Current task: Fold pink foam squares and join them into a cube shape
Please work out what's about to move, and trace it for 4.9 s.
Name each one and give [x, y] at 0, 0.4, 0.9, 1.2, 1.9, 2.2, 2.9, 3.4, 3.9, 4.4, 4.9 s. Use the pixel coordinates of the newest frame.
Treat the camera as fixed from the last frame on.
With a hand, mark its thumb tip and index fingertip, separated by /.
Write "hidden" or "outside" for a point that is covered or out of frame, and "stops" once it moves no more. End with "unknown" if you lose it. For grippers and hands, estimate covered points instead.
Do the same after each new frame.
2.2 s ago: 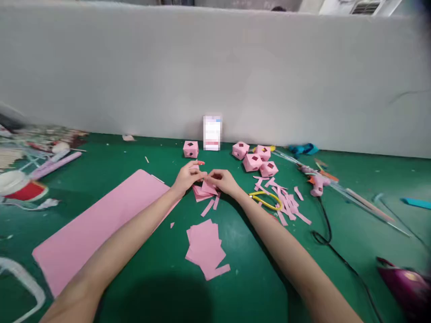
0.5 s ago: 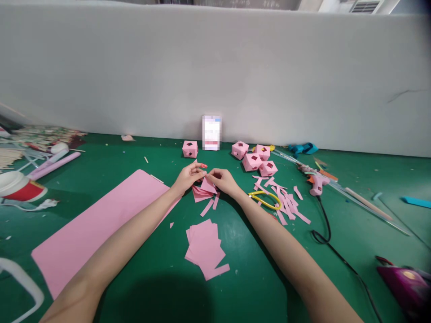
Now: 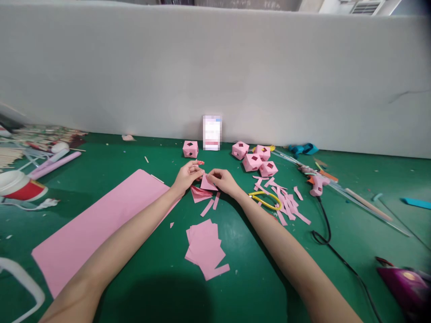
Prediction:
folded pink foam piece: [208, 183] [209, 183] [207, 183] [207, 182] [205, 182] [203, 184] [199, 185] stops

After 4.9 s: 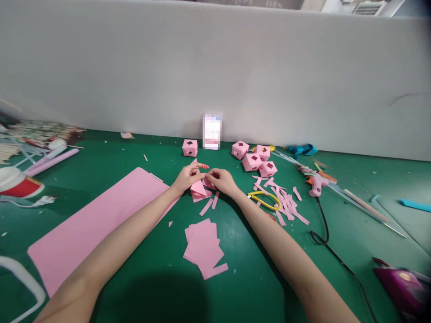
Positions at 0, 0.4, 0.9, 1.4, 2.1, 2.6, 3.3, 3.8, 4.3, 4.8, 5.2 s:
folded pink foam piece: [199, 187] [198, 186] [198, 185] [200, 182] [202, 180] [204, 179] [201, 183] stops

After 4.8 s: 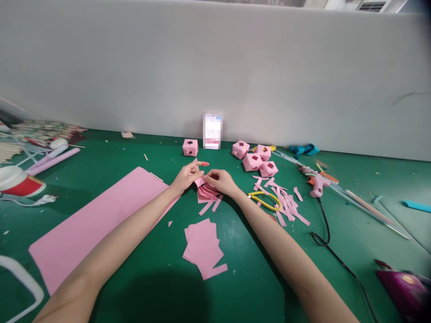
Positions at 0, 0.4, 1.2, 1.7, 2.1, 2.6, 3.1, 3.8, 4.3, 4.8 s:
folded pink foam piece: [199, 181] [200, 181] [200, 180] [198, 179] [197, 178] [196, 177] [196, 175] [194, 175] [196, 170] [195, 170]

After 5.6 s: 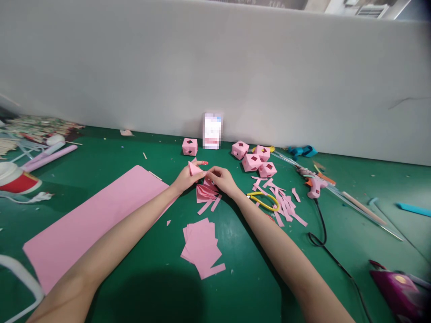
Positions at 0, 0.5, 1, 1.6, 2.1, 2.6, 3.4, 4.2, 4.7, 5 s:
folded pink foam piece: [194, 170] [194, 170] [194, 170] [196, 169] [196, 170] [196, 169] [194, 169] [201, 168] [209, 163] [214, 159]
left hand: [207, 172]/[207, 165] [204, 173]/[206, 164] [206, 173]/[207, 165] [206, 173]/[208, 170] [204, 176]/[208, 170] [204, 177]/[208, 169] [204, 176]/[207, 165] [204, 173]/[206, 164] [208, 176]/[209, 166] [216, 193]/[217, 182]
right hand: [207, 173]/[207, 177] [205, 175]/[205, 180] [207, 175]/[206, 179] [207, 174]/[207, 179] [207, 175]/[206, 179] [207, 175]/[206, 179] [206, 172]/[207, 177] [213, 172]/[213, 175] [220, 167]/[221, 172] [225, 163]/[224, 167]

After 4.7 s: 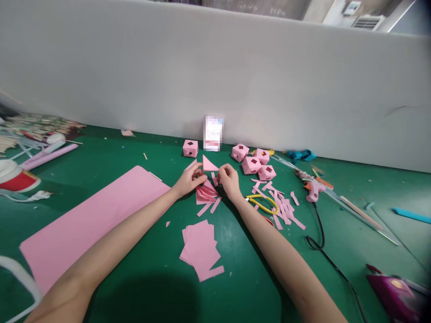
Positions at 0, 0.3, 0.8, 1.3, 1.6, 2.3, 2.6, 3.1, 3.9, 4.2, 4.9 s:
stack of folded pink foam triangles: [206, 194] [209, 189] [207, 187] [204, 183] [204, 184] [205, 178] [204, 178] stops
left hand: [208, 178]/[209, 168] [215, 195]/[217, 184] [208, 179]/[211, 178] [201, 171]/[202, 169] [202, 172]/[202, 169] [204, 171]/[203, 166] [203, 173]/[204, 166] [192, 172]/[196, 164] [193, 171]/[197, 164] [196, 170]/[198, 164] [200, 168]/[199, 165]
right hand: [220, 169]/[221, 174] [225, 165]/[224, 169] [221, 168]/[221, 174] [215, 172]/[216, 171] [211, 170]/[210, 176] [209, 171]/[210, 175] [206, 176]/[207, 174] [205, 179]/[207, 172] [212, 173]/[211, 171] [223, 168]/[220, 163] [212, 174]/[209, 173]

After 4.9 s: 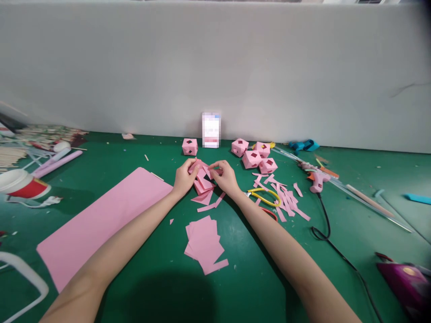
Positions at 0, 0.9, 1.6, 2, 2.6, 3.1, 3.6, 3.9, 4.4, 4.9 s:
stack of folded pink foam triangles: [202, 177] [205, 177] [202, 176] [202, 176] [204, 173] [202, 171] [194, 165] [196, 165] stops
left hand: [200, 165]/[199, 163] [208, 172]/[207, 166] [201, 164]/[202, 168] [200, 165]/[201, 168] [207, 171]/[205, 164] [205, 172]/[203, 164] [195, 163]/[193, 159] [196, 164]/[194, 161] stops
right hand: [213, 171]/[209, 170] [215, 165]/[216, 164] [209, 167]/[212, 167] [208, 168]/[210, 170] [211, 165]/[212, 169] [209, 166]/[210, 170] [197, 187]/[200, 169] [199, 186]/[200, 182] [212, 163]/[212, 162] [215, 162]/[213, 163]

